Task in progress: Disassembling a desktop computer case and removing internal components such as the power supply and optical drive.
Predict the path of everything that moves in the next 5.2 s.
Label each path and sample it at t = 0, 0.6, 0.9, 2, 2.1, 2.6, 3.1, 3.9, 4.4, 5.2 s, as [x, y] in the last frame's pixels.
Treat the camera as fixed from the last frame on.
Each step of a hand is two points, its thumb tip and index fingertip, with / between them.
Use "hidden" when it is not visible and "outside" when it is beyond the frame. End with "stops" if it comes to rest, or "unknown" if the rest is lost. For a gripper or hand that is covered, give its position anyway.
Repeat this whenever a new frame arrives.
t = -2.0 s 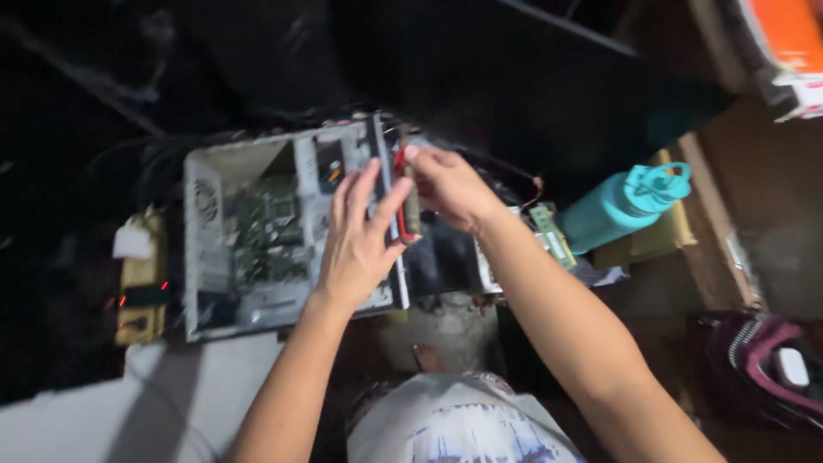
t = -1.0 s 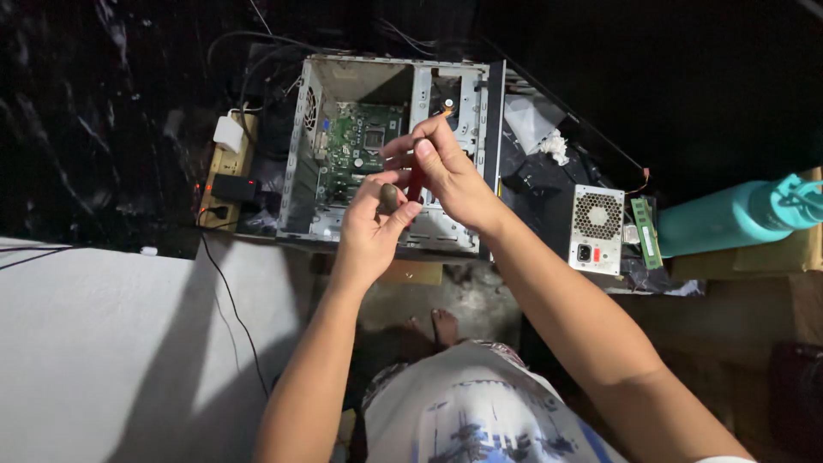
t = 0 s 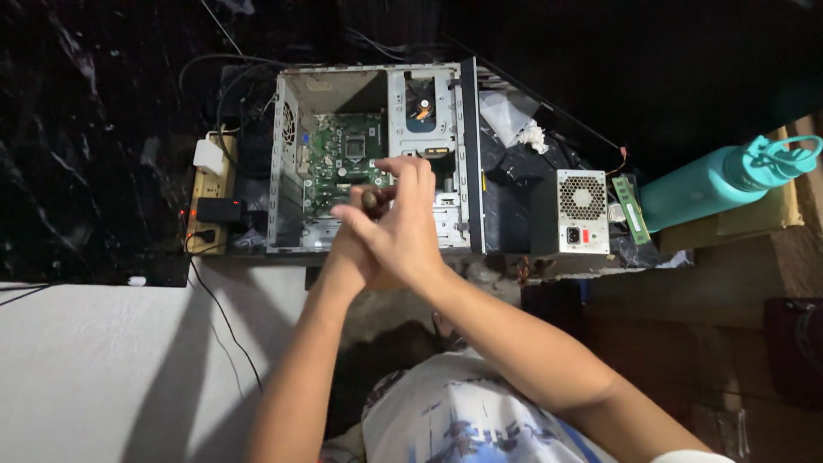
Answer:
red-handled pliers: [390, 197] [375, 208] [368, 202] [388, 207] [387, 202] [391, 196] [395, 190] [395, 206] [385, 219] [390, 192]
brown-handled screwdriver: [372, 201] [363, 212] [372, 223] [371, 200] [375, 200] [363, 183] [381, 187] [369, 213] [372, 220] [381, 207]
left hand: [399, 219]/[386, 200] [381, 228]/[385, 204] [384, 224]/[381, 205] [410, 223]/[408, 202] [412, 218]/[411, 204] [386, 205]/[391, 189] [390, 218]/[398, 209] [396, 224]/[392, 212] [386, 230]/[380, 213] [395, 225]/[374, 195]
right hand: [340, 210]/[382, 163] [351, 222]/[357, 189] [349, 232]/[336, 178] [352, 208]/[385, 188] [356, 198]/[392, 175] [343, 204]/[366, 166] [363, 202]/[378, 175] [397, 125]/[385, 149] [370, 161]/[364, 179] [365, 217]/[373, 176]

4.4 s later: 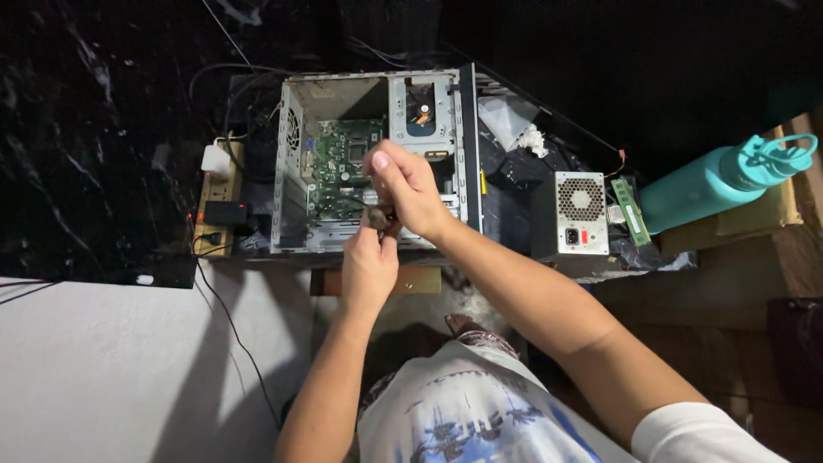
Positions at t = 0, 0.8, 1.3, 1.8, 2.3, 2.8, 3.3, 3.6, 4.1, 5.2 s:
red-handled pliers: [390, 215] [395, 189] [366, 193] [388, 200] [424, 198] [397, 193] [385, 217] [378, 229] [370, 246] [440, 214]
brown-handled screwdriver: [377, 217] [386, 205] [381, 206] [367, 200] [400, 188] hidden hidden hidden [351, 262] [425, 203]
left hand: [390, 227]/[385, 210] [399, 222]/[379, 193] [400, 221]/[383, 202] [391, 221]/[403, 212] [401, 217]/[414, 204] [402, 228]/[413, 189] [406, 237]/[396, 201] [399, 241]/[390, 209] [384, 247]/[356, 234] [441, 233]/[437, 220]
right hand: [377, 158]/[371, 176] [371, 213]/[379, 173] [369, 235]/[344, 188] [362, 220]/[379, 177] [391, 204]/[417, 188] [376, 215]/[367, 194] [375, 222]/[375, 224] [365, 248]/[364, 249] [327, 258]/[337, 263] [440, 197]/[435, 187]

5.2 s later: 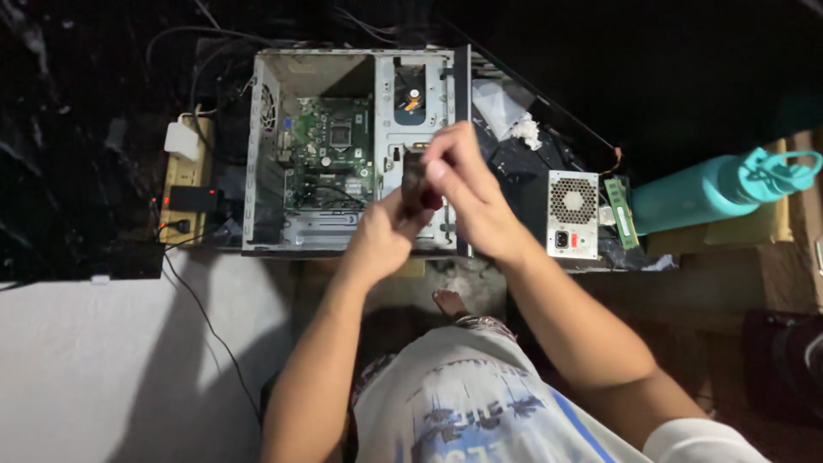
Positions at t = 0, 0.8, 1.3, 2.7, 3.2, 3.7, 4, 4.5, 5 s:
red-handled pliers: [428, 195] [464, 192] [443, 204] [427, 199] [443, 203] [417, 181] [440, 185] [492, 193] [537, 208]
brown-handled screwdriver: [413, 180] [441, 181] hidden [449, 205] [418, 191] [421, 199] [427, 181] [438, 148] [523, 188]
left hand: [428, 212]/[425, 198] [455, 202]/[461, 180] [448, 216]/[457, 206] [444, 229]/[439, 202] [443, 212]/[450, 204] [448, 221]/[445, 193] [445, 213]/[428, 196] [465, 194]/[471, 172] [520, 173]/[572, 131]
right hand: [428, 177]/[423, 166] [463, 178]/[461, 161] [438, 188]/[434, 193] [451, 230]/[395, 181] [404, 195]/[438, 172] [430, 218]/[404, 171] [407, 197]/[414, 171] [452, 219]/[463, 167] [502, 236]/[524, 215]

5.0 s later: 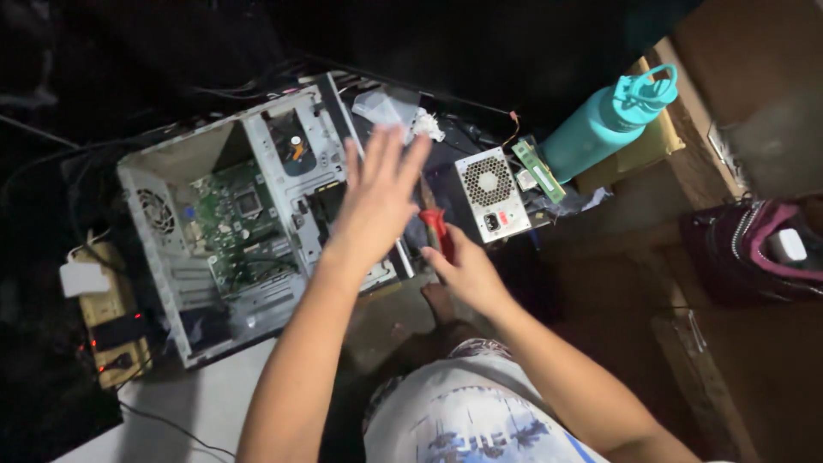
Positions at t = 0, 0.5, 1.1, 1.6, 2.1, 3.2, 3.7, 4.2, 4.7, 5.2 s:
red-handled pliers: [435, 221] [418, 205] [406, 188] hidden hidden [380, 187] stops
yellow and black screwdriver: [382, 176] [382, 176] [382, 176] [382, 176] [382, 176] [412, 162] [372, 219] [363, 235] hidden hidden
left hand: [408, 194]/[434, 142] [383, 185]/[382, 149] [381, 185]/[380, 149] [382, 182]/[381, 149] [380, 184]/[380, 149] [333, 205]/[319, 165] [358, 259]/[361, 245] [353, 258]/[358, 244] [353, 259]/[357, 251] [365, 257]/[352, 226]
right hand: [423, 252]/[440, 222] [414, 236]/[429, 207] [400, 212]/[419, 182] [392, 183]/[406, 162] [395, 186]/[402, 167] [409, 161]/[414, 152] [357, 233]/[364, 217] [345, 242]/[369, 227] [344, 254]/[345, 231] [344, 252]/[337, 235]

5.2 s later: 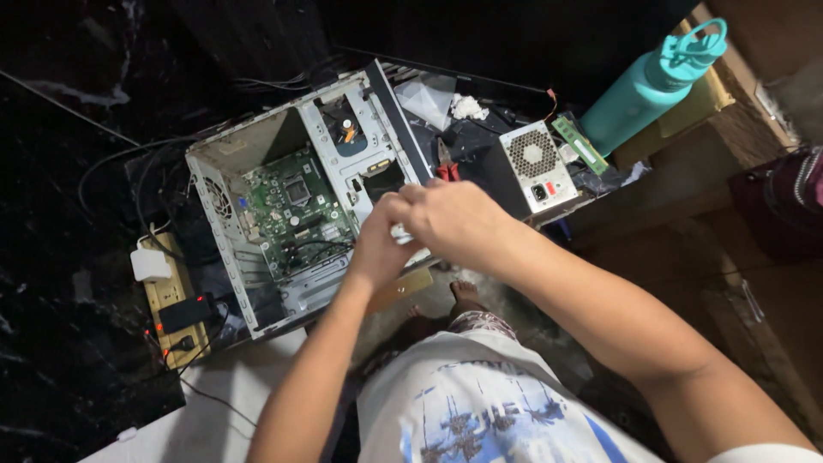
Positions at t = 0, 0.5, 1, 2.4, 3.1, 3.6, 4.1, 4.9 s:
yellow and black screwdriver: hidden hidden hidden [437, 204] [594, 165] [584, 161] [438, 227] [380, 239]
left hand: [427, 237]/[415, 206] [423, 241]/[416, 212] [429, 248]/[415, 220] [410, 247]/[405, 241] [469, 162]/[472, 161] [502, 129]/[498, 128] [479, 326]/[475, 303] [367, 258]/[377, 244]
right hand: [414, 225]/[408, 209] [415, 242]/[400, 209] [406, 243]/[404, 214] [438, 220]/[433, 204] [587, 157]/[589, 155] [576, 153]/[579, 154] [437, 214]/[443, 211] [370, 244]/[386, 229]

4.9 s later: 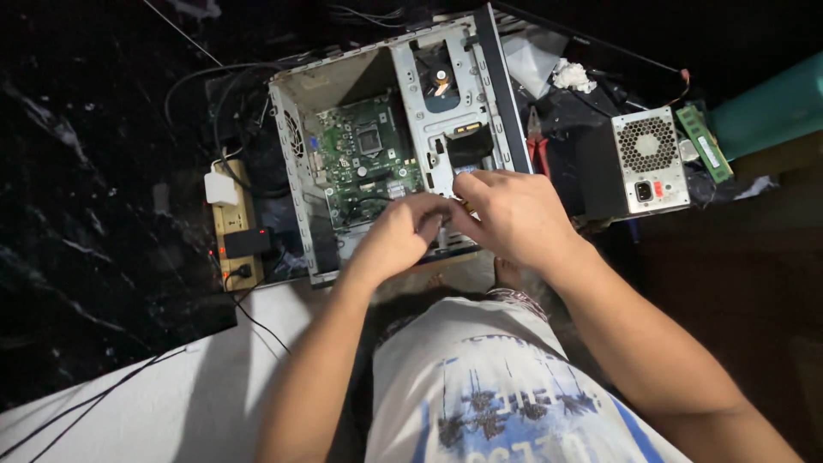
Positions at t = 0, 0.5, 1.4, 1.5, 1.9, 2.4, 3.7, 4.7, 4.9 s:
yellow and black screwdriver: [463, 207] hidden hidden hidden hidden hidden [540, 143] [693, 109] [689, 98]
left hand: [437, 220]/[449, 207] [434, 228]/[437, 222] [415, 240]/[417, 210] [407, 234]/[408, 215] [411, 230]/[407, 207] [422, 230]/[407, 199] [453, 214]/[448, 208] [538, 137]/[538, 146] [557, 141]/[558, 141]
right hand: [450, 209]/[471, 197] [444, 223]/[447, 219] [406, 231]/[388, 218] [405, 231]/[384, 219] [410, 243]/[385, 214] [415, 234]/[406, 215] [552, 147]/[550, 126] [696, 102]/[701, 101] [696, 90]/[695, 92]

